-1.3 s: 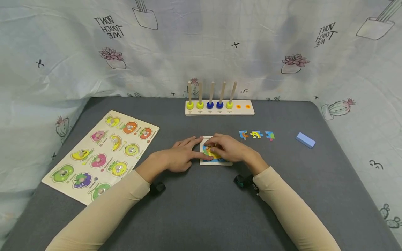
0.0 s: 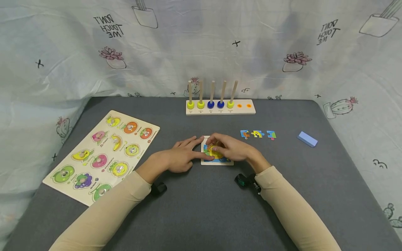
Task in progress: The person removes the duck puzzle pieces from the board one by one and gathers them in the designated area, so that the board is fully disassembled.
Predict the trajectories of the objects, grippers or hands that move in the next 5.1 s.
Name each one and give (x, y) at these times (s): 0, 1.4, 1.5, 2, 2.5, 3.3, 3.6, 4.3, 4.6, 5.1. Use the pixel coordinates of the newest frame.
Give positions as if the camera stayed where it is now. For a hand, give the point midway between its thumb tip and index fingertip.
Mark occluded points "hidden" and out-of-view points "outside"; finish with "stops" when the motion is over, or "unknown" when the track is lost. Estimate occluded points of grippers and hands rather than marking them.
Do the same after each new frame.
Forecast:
blue, green and orange jigsaw piece: (208, 149) (214, 144) (215, 143) (224, 141) (237, 139) (246, 143) (246, 144) stops
right hand: (207, 147) (212, 142) (213, 141) (221, 140) (235, 137) (245, 140) (244, 141) (246, 141) (245, 143) (237, 138)

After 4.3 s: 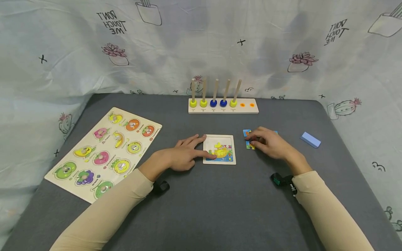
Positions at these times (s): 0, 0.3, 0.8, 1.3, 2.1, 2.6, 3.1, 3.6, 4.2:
right hand: (248, 142) (247, 143) (239, 138) (224, 139) (217, 145) (214, 147) (214, 149) (216, 148) (216, 143)

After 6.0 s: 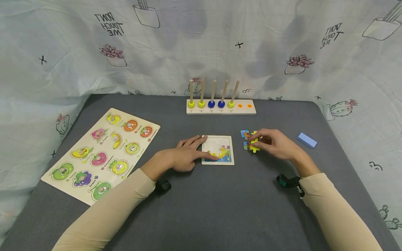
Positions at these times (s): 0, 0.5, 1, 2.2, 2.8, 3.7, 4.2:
yellow cross-shaped jigsaw piece: (254, 146) (262, 147) (260, 147) (261, 148) (264, 147) stops
right hand: (251, 144) (257, 145) (258, 144) (257, 145) (247, 142) (225, 142) (221, 146)

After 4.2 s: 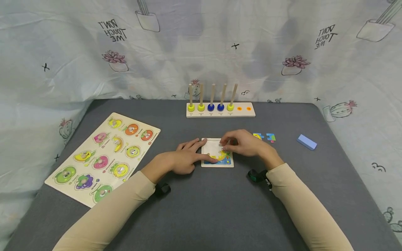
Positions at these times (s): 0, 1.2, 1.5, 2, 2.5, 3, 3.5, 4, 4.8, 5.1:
yellow, pink and green jigsaw piece: (225, 152) (224, 151) (224, 151) (224, 149) (229, 148) (241, 147) (255, 144) (269, 147) (274, 149) (275, 150)
right hand: (220, 148) (219, 151) (219, 151) (221, 147) (227, 146) (237, 146) (253, 145) (265, 145) (271, 148) (271, 148)

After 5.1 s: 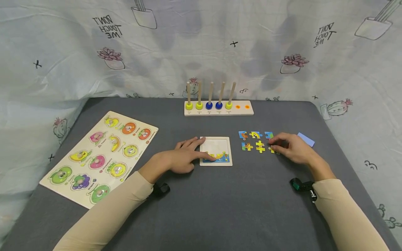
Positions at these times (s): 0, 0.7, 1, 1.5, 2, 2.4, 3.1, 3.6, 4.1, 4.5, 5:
left hand: (201, 161) (202, 163) (202, 156) (202, 150) stops
right hand: (270, 146) (262, 143) (254, 144) (238, 146) (222, 149) (213, 153) (205, 157) (204, 158) (202, 159) (203, 158) (205, 156)

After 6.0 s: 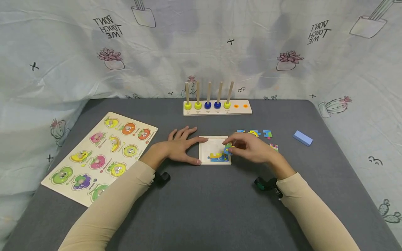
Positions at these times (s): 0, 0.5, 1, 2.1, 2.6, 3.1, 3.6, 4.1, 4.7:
blue and green corner jigsaw piece: (228, 149) (240, 152) (247, 157) (246, 157) (246, 158) (246, 158) hidden hidden hidden
right hand: (225, 149) (238, 152) (243, 155) (244, 155) (242, 153) (228, 152) (216, 152) (210, 154) (208, 156)

